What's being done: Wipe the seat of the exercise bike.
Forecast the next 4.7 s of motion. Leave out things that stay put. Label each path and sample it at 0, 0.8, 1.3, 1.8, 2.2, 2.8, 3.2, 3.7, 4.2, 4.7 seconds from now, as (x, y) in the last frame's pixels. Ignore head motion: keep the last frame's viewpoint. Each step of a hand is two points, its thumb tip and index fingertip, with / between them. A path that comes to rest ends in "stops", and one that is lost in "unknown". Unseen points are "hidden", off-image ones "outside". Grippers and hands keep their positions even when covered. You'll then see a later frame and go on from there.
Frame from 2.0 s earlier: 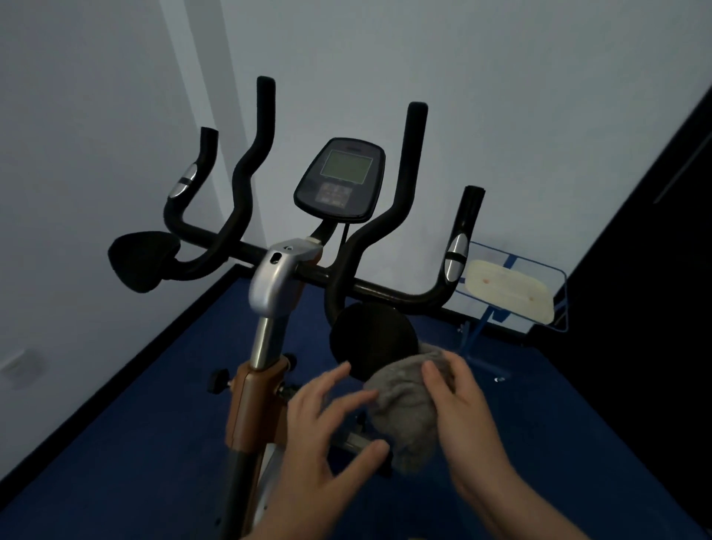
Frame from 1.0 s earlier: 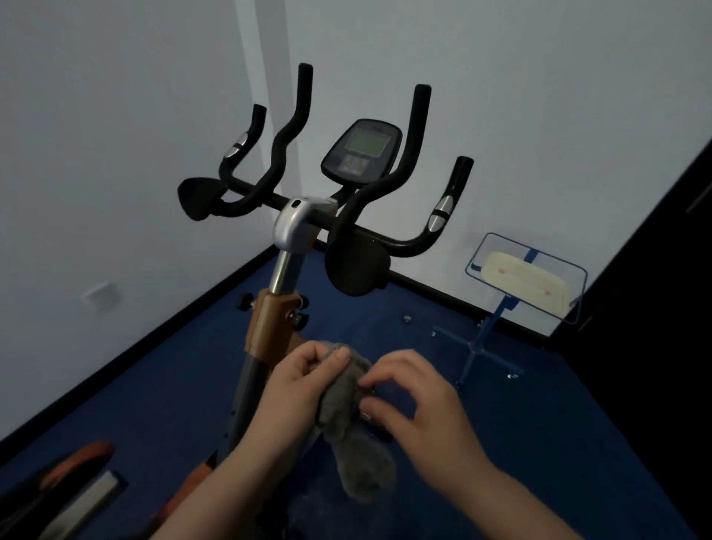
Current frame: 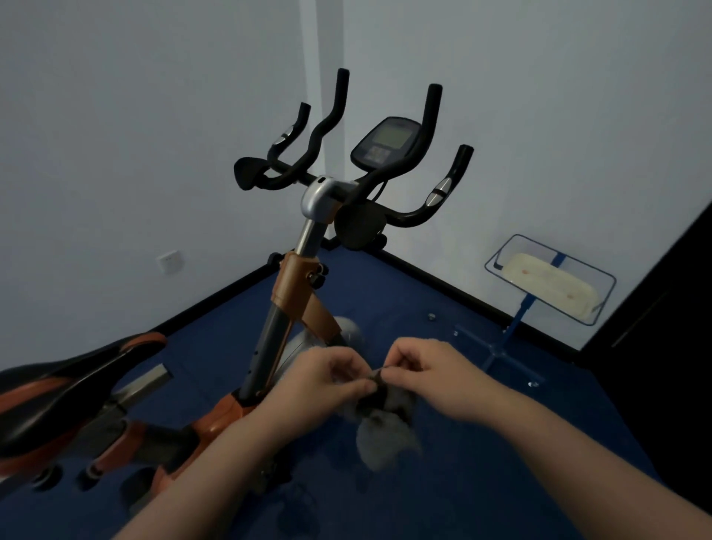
gray cleaning cloth: (382, 421) (367, 406) (375, 390) (383, 413) (359, 411) (326, 437) (220, 446) (88, 435) outside (51, 383)
left hand: (376, 385)/(375, 381) (348, 349)/(359, 360) (369, 373)/(355, 339) (369, 396)/(383, 406) (362, 382)/(369, 378) (295, 436)/(292, 418) (129, 500)/(132, 490) (3, 511)/(7, 502) outside outside
right hand: (376, 371)/(386, 379) (389, 372)/(390, 373) (385, 361)/(368, 357) (422, 345)/(407, 334) (416, 418)/(380, 397) (332, 416)/(342, 414) (220, 425)/(226, 427) (99, 401)/(96, 406) (1, 414)/outside (4, 428)/outside

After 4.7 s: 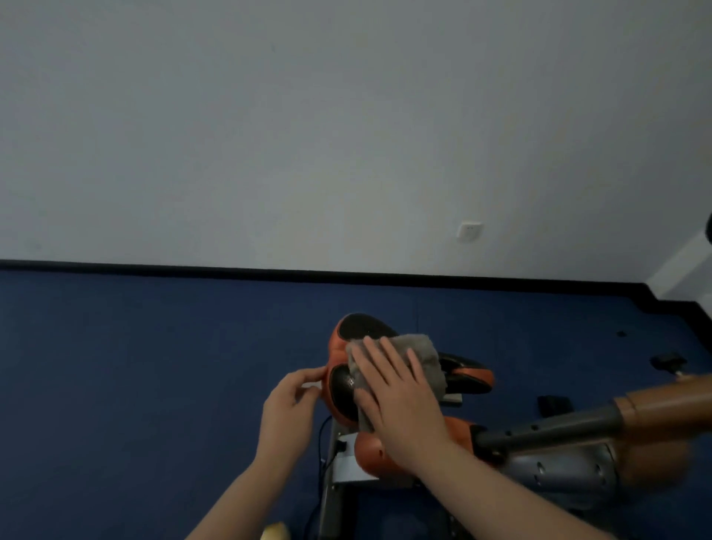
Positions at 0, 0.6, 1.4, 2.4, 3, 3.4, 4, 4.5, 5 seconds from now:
gray cleaning cloth: (400, 370) (379, 367) (400, 366) (383, 378) (385, 375) (418, 366) (466, 364) (444, 364) (408, 345)
left hand: (316, 387)/(330, 371) (309, 371)/(326, 370) (319, 366)/(339, 365) (315, 370)/(334, 363) (338, 373)/(338, 365) (352, 373)/(365, 368) (355, 368)/(366, 368) (359, 365)/(363, 365) (353, 359)/(337, 332)
right hand: (358, 388)/(356, 344) (347, 376)/(344, 339) (381, 367)/(386, 337) (359, 377)/(369, 346) (359, 391)/(366, 356) (387, 384)/(388, 350) (450, 380)/(444, 350) (432, 339)/(430, 349) (394, 329)/(395, 330)

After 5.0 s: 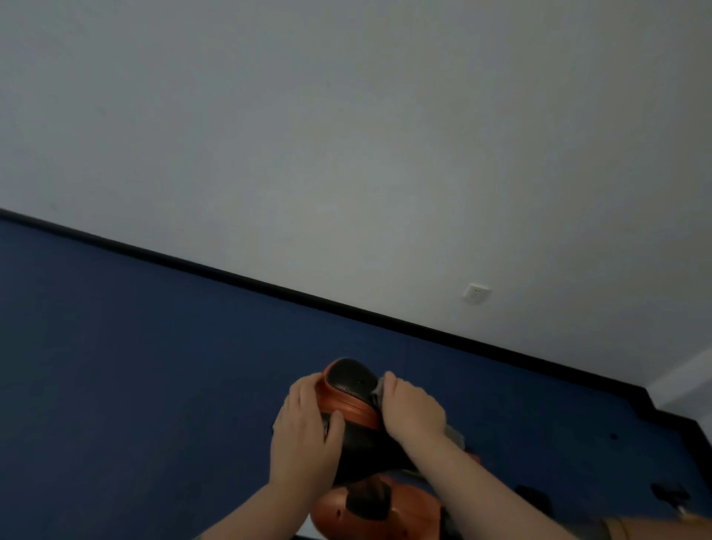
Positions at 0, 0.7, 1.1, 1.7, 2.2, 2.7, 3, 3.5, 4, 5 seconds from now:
gray cleaning cloth: (396, 405) (361, 392) (338, 379) (406, 413) (422, 420) (420, 432) (424, 436) (456, 444) (426, 437) (381, 402)
left hand: (337, 409)/(327, 375) (344, 437)/(312, 377) (341, 441)/(326, 413) (340, 450)/(316, 357) (334, 380)/(345, 349) (358, 358)/(376, 361) (355, 359)/(375, 362) (362, 367)/(376, 366) (362, 364)/(375, 365) (338, 415)/(320, 371)
right hand: (385, 385)/(386, 385) (357, 369)/(348, 351) (323, 353)/(322, 367) (380, 384)/(387, 374) (388, 386)/(394, 380) (388, 424)/(421, 400) (396, 435)/(423, 405) (427, 422)/(445, 408) (417, 393)/(417, 389) (378, 383)/(376, 365)

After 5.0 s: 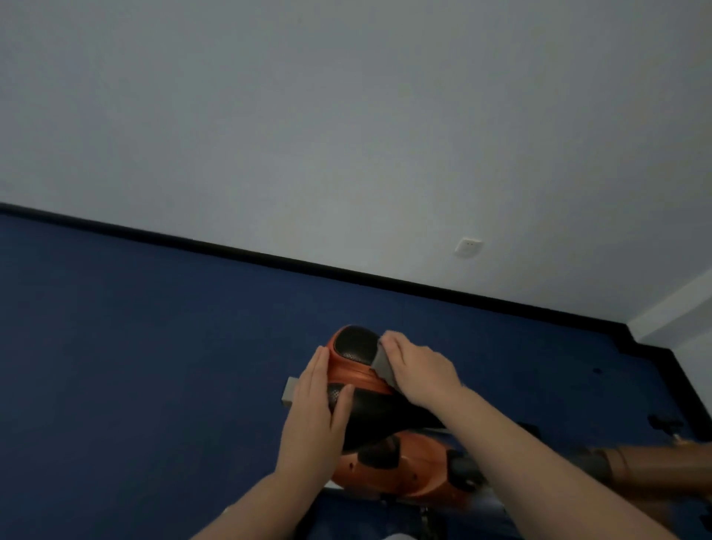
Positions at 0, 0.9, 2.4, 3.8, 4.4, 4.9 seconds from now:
gray cleaning cloth: (389, 365) (336, 355) (387, 395) (382, 403) (469, 402) (451, 399)
left hand: (349, 384)/(327, 341) (339, 401)/(325, 374) (335, 347)/(357, 331) (355, 353)/(379, 328) (368, 341)/(383, 330) (364, 338)/(381, 331)
right hand: (385, 347)/(381, 329) (321, 335)/(323, 339) (357, 385)/(379, 355) (360, 372)/(417, 390) (475, 384)/(505, 391) (423, 370)/(425, 360)

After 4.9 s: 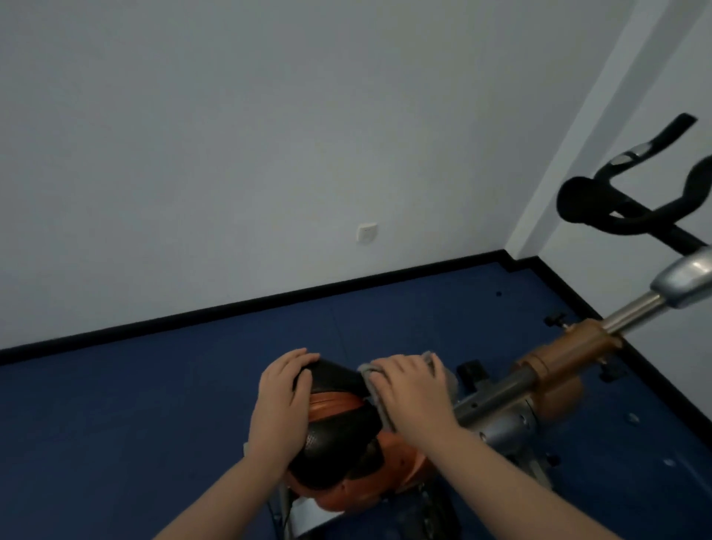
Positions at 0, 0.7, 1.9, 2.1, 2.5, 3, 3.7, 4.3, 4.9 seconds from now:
gray cleaning cloth: (405, 385) (380, 394) (306, 381) (282, 381) (328, 388) (345, 407) (259, 446) (249, 448) (259, 450)
left hand: (305, 370)/(319, 355) (291, 394)/(278, 368) (304, 443)/(273, 413) (305, 443)/(274, 412) (305, 446)/(272, 414) (291, 469)/(268, 416) (182, 495)/(198, 454) (203, 469)/(209, 426) (199, 469)/(207, 428)
right hand: (372, 372)/(369, 361) (363, 397)/(346, 363) (289, 362)/(274, 356) (256, 418)/(258, 418) (316, 394)/(302, 355) (323, 426)/(315, 389) (255, 473)/(258, 439) (244, 463)/(245, 437) (258, 454)/(265, 429)

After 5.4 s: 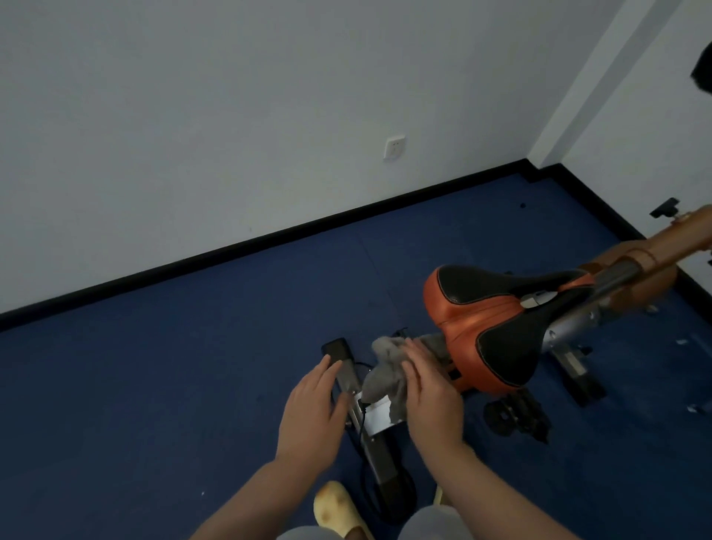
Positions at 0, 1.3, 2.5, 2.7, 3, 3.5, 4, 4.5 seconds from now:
gray cleaning cloth: (390, 373) (520, 333) (531, 300) (560, 277) (545, 272) (501, 283) (451, 289) (453, 297)
left hand: (344, 387)/(338, 353) (477, 290)/(484, 260) (481, 268)/(479, 257) (480, 267)/(478, 257) (479, 267)/(482, 258) (470, 285)/(432, 258) (445, 308)/(426, 286) (457, 327)/(438, 309)
right hand: (405, 368)/(400, 346) (523, 326)/(539, 292) (529, 292)/(578, 303) (580, 264)/(590, 274) (533, 254)/(522, 279) (493, 259)/(472, 240) (440, 254)/(428, 259) (436, 263)/(419, 272)

